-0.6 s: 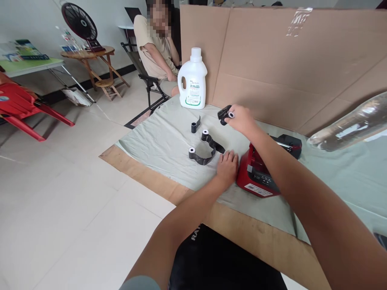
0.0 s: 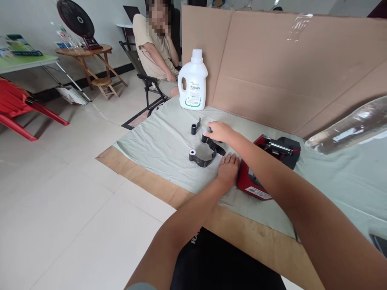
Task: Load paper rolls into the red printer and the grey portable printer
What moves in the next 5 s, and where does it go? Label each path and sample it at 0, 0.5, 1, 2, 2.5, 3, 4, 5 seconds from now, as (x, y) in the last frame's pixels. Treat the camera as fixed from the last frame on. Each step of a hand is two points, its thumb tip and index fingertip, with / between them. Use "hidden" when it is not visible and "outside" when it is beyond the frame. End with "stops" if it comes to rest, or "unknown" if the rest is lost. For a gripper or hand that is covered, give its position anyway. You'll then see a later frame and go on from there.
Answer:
red and black printer: (261, 171) (261, 171) (261, 171) (268, 170) (268, 174) (263, 175) (263, 175) (267, 132)
black paper roll: (206, 137) (253, 135) (272, 167) (272, 173) hidden hidden hidden hidden
left hand: (236, 166)/(238, 158) (238, 164)/(238, 154) (263, 193)/(272, 181) (266, 191)/(273, 193) (268, 195)/(275, 197) (253, 166)/(252, 155) (251, 168)/(251, 154) (264, 131)/(255, 113)
right hand: (207, 135)/(208, 131) (259, 138)/(254, 133) (273, 171)/(268, 163) (298, 158)/(292, 158) (286, 174)/(284, 167) (281, 179)/(285, 163) (283, 179)/(284, 164) (264, 143)/(273, 128)

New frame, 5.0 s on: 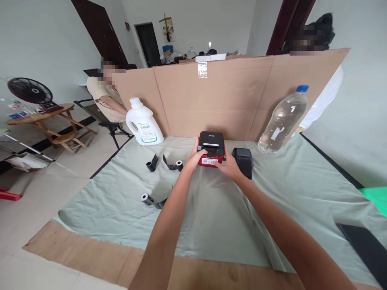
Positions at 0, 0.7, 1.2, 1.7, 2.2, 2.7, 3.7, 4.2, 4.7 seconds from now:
grey portable printer: (242, 160) (240, 159) (233, 207) (231, 206) (234, 208) (232, 205) (234, 202) (236, 203) (236, 209)
left hand: (207, 150)/(198, 135) (205, 173)/(197, 159) (210, 180)/(201, 166) (211, 166)/(200, 155) (215, 211)/(223, 201) (213, 208)/(223, 203) (218, 195)/(226, 184) (230, 193)/(233, 195) (228, 194)/(230, 190)
right hand: (212, 161)/(216, 144) (231, 162)/(245, 150) (225, 207)/(243, 186) (224, 209)/(241, 190) (223, 212)/(244, 193) (223, 213)/(250, 192) stops

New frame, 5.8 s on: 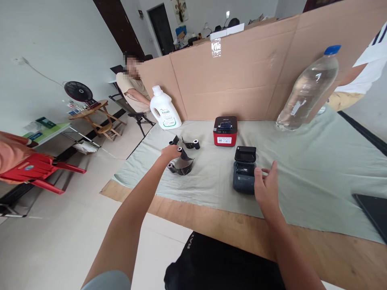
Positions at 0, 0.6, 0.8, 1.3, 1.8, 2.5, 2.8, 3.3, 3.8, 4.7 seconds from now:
black paper roll: (195, 144) (195, 144) (195, 144) (195, 145) (195, 145) (200, 142) (230, 163) (243, 165) (244, 162) hidden
left hand: (180, 155)/(179, 154) (188, 150)/(187, 152) (188, 149)/(188, 150) (188, 149)/(189, 150) (190, 143)/(195, 142) (201, 144)/(198, 134) (230, 168)/(228, 155) (239, 191)/(248, 187) (244, 189)/(248, 191) (241, 195)/(245, 196)
right hand: (257, 167)/(274, 161) (255, 168)/(272, 160) (255, 168)/(271, 161) (254, 168)/(269, 161) (254, 169)/(267, 161) (245, 167)/(242, 162) (233, 165)/(228, 159) (249, 165)/(243, 161) (254, 167)/(248, 164) (250, 168)/(247, 158)

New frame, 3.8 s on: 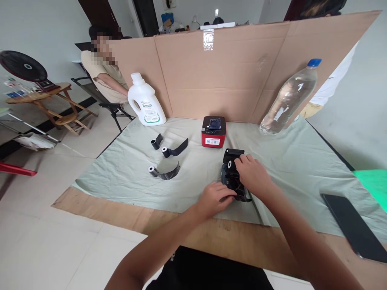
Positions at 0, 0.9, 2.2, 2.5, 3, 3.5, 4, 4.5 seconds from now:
red and black printer: (213, 131) (213, 131) (213, 131) (213, 131) (216, 135) (222, 170) (221, 167) (219, 166)
grey portable printer: (232, 175) (233, 180) (247, 147) (245, 145) (251, 148) stops
left hand: (233, 195)/(236, 195) (229, 200)/(233, 201) (237, 222)/(243, 203) (229, 204)/(231, 183) (212, 138)/(206, 127) (214, 188)/(202, 164) (214, 181)/(203, 160) (209, 182)/(211, 176)
right hand: (242, 170)/(236, 167) (238, 172)/(235, 161) (240, 148)/(250, 137) (240, 147)/(247, 133) (213, 146)/(226, 129) (218, 191)/(235, 165) (217, 185)/(234, 160) (221, 185)/(238, 164)

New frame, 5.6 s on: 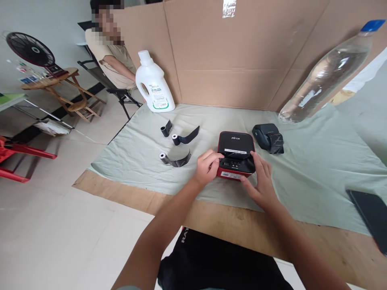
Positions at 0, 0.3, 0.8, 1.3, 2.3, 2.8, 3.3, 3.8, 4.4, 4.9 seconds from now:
black paper roll: hidden hidden (239, 139) (236, 152) (177, 131) (177, 146) stops
black paper roll: (177, 140) (177, 140) (177, 140) (177, 140) (177, 140) (177, 140) (176, 138) (210, 124) (252, 143) (254, 148)
left hand: (217, 157)/(224, 159) (223, 161)/(228, 149) (224, 161)/(225, 146) (227, 166)/(232, 150) (200, 143)/(204, 146) (201, 142)/(203, 141) (199, 142)/(201, 141) (201, 144)/(198, 147) (229, 176)/(229, 175) (238, 192)/(246, 184)
right hand: (242, 175)/(255, 151) (255, 151)/(255, 129) (249, 142)/(249, 133) (235, 146)/(231, 148) (181, 133)/(183, 129) (177, 148)/(177, 146) (176, 140)/(171, 136) (208, 125)/(214, 118) (257, 142)/(264, 143) (259, 149)/(268, 149)

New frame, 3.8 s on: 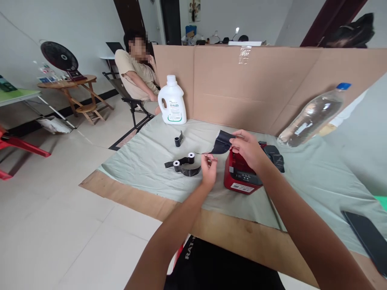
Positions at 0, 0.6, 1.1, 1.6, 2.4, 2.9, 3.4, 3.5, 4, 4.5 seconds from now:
red and black printer: (243, 172) (243, 172) (243, 172) (243, 172) (243, 172) (249, 166) (248, 169) stops
black paper roll: (228, 139) (264, 159) (266, 163) (258, 163) (245, 163) (247, 163) hidden hidden hidden hidden
left hand: (216, 156)/(212, 159) (245, 186)/(244, 185) (252, 202)/(260, 194) (232, 172)/(239, 169) (240, 181)/(245, 179) (241, 182)/(247, 182) (242, 185)/(247, 185) (242, 186)/(247, 185) (230, 162)/(229, 155) (234, 167)/(231, 154)
right hand: (229, 140)/(232, 136) (269, 159)/(273, 160) (270, 165)/(276, 166) (259, 158)/(258, 160) (246, 162)/(241, 159) (262, 150)/(262, 154) (261, 163)/(260, 163) (259, 169)/(259, 162) (258, 171)/(261, 156) (259, 172)/(261, 157)

